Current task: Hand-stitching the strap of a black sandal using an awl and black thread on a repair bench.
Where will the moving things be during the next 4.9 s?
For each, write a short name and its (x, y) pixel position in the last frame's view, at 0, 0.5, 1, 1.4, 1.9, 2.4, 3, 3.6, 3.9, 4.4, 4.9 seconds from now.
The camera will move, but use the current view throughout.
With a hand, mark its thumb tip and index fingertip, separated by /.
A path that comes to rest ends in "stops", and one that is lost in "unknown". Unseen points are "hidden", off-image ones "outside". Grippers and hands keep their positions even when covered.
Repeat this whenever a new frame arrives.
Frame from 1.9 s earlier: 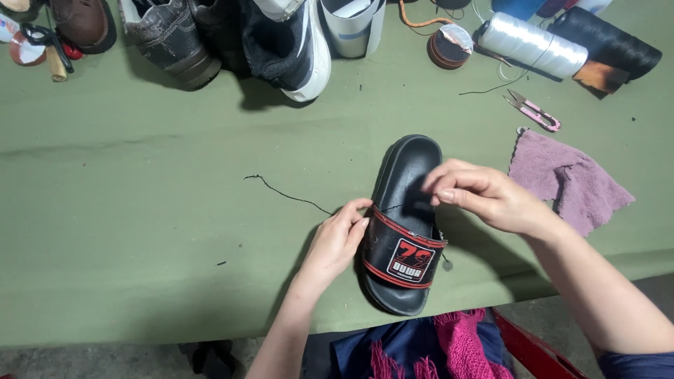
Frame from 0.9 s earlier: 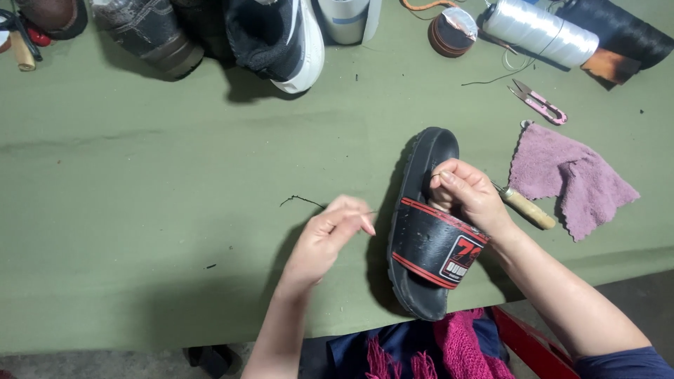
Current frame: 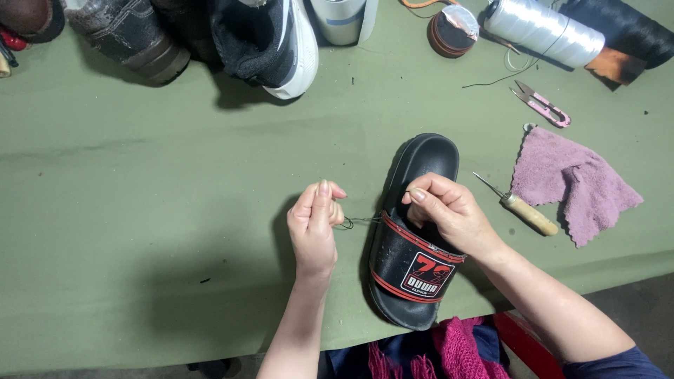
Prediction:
wooden-handled awl: (521, 208) (521, 208) (521, 208) (521, 208) (521, 208) (521, 208) (529, 210) (584, 217) (491, 256) (431, 251) (438, 248)
black stitching thread: (358, 220) (351, 215) (376, 216) (354, 223) (363, 224) (375, 209) (385, 200) stops
left hand: (323, 185)/(344, 197) (309, 185)/(329, 190) (375, 223)/(373, 212) (357, 222)/(355, 213) (458, 296)/(470, 257) (413, 285)/(425, 285) (394, 277)/(389, 275) (391, 250)/(364, 191) (385, 238)/(361, 181) (391, 246)/(364, 190) (402, 247)/(367, 192)
right hand: (415, 190)/(404, 199) (423, 183)/(409, 191) (434, 179)/(420, 183) (438, 177)/(426, 185) (490, 173)/(481, 187) (527, 195)/(519, 211) (547, 242)/(556, 216) (577, 231)/(569, 218) (493, 268)/(490, 234) (436, 258)/(433, 234) (441, 257)/(438, 231)

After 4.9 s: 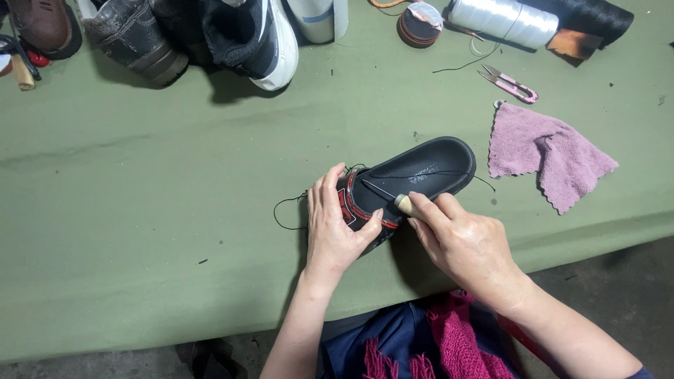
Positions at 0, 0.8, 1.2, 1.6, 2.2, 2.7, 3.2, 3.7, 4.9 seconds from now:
black slide sandal with red-trimmed strap: (394, 193) (395, 194) (389, 202) (390, 205) (407, 203) (406, 201) (406, 199) (405, 196) (401, 197)
wooden-handled awl: (406, 204) (411, 205) (413, 201) (417, 199) (431, 203) (429, 201) (422, 192) (415, 187) (407, 183)
left hand: (381, 216)/(344, 165) (387, 219)/(348, 166) (382, 257)/(350, 185) (355, 246)/(355, 199) (360, 241)/(382, 206) (363, 236)/(379, 200) (362, 235)/(379, 196) (362, 229)/(375, 196) (360, 230)/(371, 196)
right hand: (416, 221)/(412, 197) (422, 224)/(416, 199) (425, 217)/(417, 193) (435, 217)/(422, 191) (447, 214)/(437, 196) (444, 217)/(427, 195) (447, 212)/(427, 186) (442, 202)/(415, 182) (422, 191)/(403, 178)

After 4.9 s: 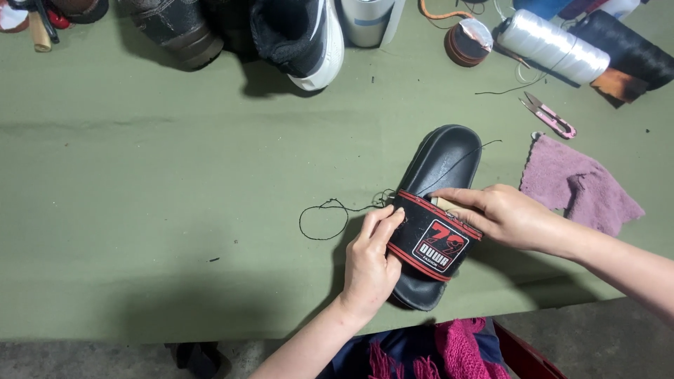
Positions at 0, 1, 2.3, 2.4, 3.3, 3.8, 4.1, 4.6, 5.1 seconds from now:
black slide sandal with red-trimmed strap: (434, 217) (427, 213) (439, 215) (439, 215) (437, 215) (436, 215) (440, 216) (440, 217) (436, 196)
wooden-handled awl: (443, 204) (443, 204) (466, 206) (466, 206) (467, 208) (466, 203) hidden hidden hidden
black stitching thread: (360, 207) (382, 200) (409, 187) (409, 186) (412, 165) (411, 165) (411, 165) (419, 177) (422, 166)
left hand: (385, 245)/(403, 212) (375, 207)/(379, 202) (393, 194)/(403, 189) (395, 191)/(404, 187) (405, 159)/(412, 154) (399, 159)/(410, 154) (387, 154)/(393, 147) (403, 173)/(402, 160) (439, 214)/(409, 131)
right hand: (453, 213)/(433, 195) (449, 216)/(450, 199) (463, 217)/(458, 197) (464, 218)/(459, 197) (461, 224)/(458, 197) (457, 230)/(453, 193) (458, 233)/(454, 197) (458, 233)/(456, 198) (453, 207)/(448, 182)

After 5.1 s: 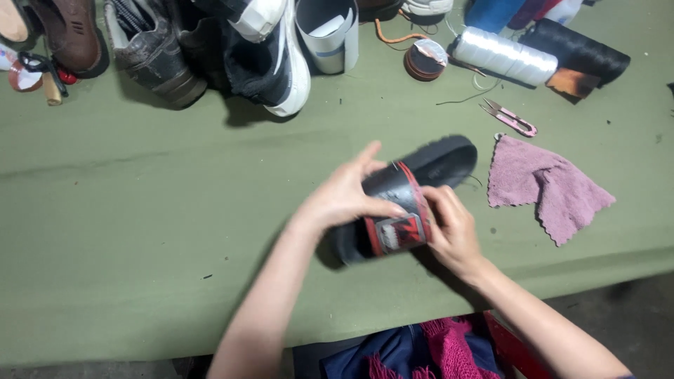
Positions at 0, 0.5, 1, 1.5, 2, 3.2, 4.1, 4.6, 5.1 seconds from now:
black slide sandal with red-trimmed strap: (401, 202) (393, 194) (392, 193) (396, 195) (397, 196) (379, 175) (382, 196) stops
wooden-handled awl: hidden (415, 203) (417, 201) (419, 207) (423, 209) (420, 220) (440, 201) (447, 185) (445, 196)
black stitching thread: (384, 176) (385, 165) (386, 168) (387, 168) (387, 168) (366, 154) (367, 167) (369, 166) (376, 168)
left hand: (399, 218)/(372, 146) (386, 218)/(376, 138) (385, 211)/(375, 141) (381, 209)/(370, 138) (379, 207)/(374, 137) (343, 168)/(332, 161) (338, 184)/(338, 185) (335, 185)/(341, 185) (367, 175)/(362, 172)
right hand: (418, 211)/(415, 189) (407, 215)/(414, 220) (408, 214)/(426, 213) (413, 217)/(429, 219) (416, 218)/(433, 220) (418, 237)/(403, 219) (443, 213)/(441, 191) (453, 202)/(452, 180) (451, 208)/(445, 194)

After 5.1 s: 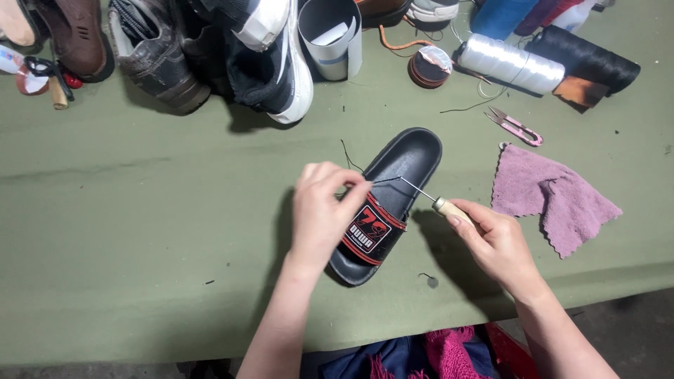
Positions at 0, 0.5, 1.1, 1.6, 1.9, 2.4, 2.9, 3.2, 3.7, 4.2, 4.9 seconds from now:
wooden-handled awl: (447, 210) (435, 210) (434, 211) (428, 215) (429, 204) (471, 182) (486, 192) stops
black stitching thread: (377, 181) (381, 177) (381, 173) (374, 171) (367, 175) (351, 169) (351, 169) (353, 166) (370, 176) (370, 174) (367, 165)
left hand: (367, 188)/(362, 185) (378, 183)/(378, 180) (382, 181)/(380, 176) (373, 179)/(373, 182) (377, 181)/(374, 183) (330, 190)/(328, 177) (326, 189)/(324, 182) (347, 176)/(347, 171) (363, 176)/(364, 170) (364, 174)/(367, 169) (353, 167)/(358, 166)
right hand: (452, 222)/(446, 207) (441, 221)/(432, 206) (437, 221)/(432, 203) (434, 224)/(425, 209) (436, 213)/(426, 198) (439, 167)/(448, 145) (348, 144)/(352, 146) (383, 146)/(387, 143) (375, 179)/(374, 180) (375, 172)/(375, 175) (373, 166)/(374, 167)

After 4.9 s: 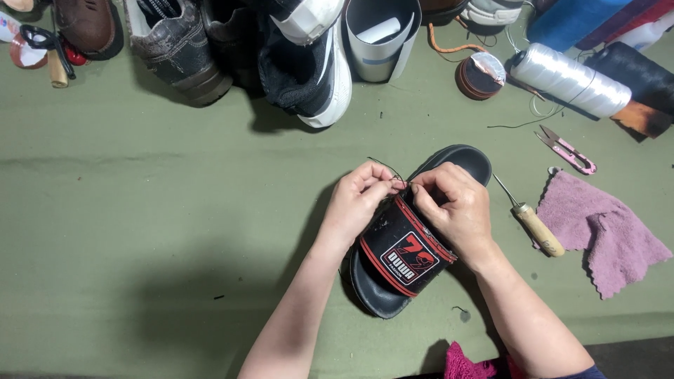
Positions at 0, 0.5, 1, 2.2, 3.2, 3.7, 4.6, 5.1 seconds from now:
black slide sandal with red-trimmed strap: (418, 232) (418, 232) (418, 232) (419, 237) (430, 244) (418, 249) (419, 262) (415, 261)
black stitching thread: (402, 181) (403, 181) (398, 183) (416, 203) (352, 220) (367, 221) (394, 239) (387, 238)
left hand: (390, 184)/(395, 183) (396, 184)/(403, 180) (394, 182)/(398, 176) (378, 222)/(389, 214) (292, 189)/(290, 211) (349, 209)/(345, 215) (375, 217)/(367, 242) (365, 206)/(359, 231)
right hand: (413, 185)/(414, 186) (416, 183)/(417, 180) (405, 189)/(407, 179) (433, 196)/(430, 201) (441, 212)/(434, 211) (413, 239)/(410, 215) (429, 235)/(441, 255) (434, 222)/(447, 245)

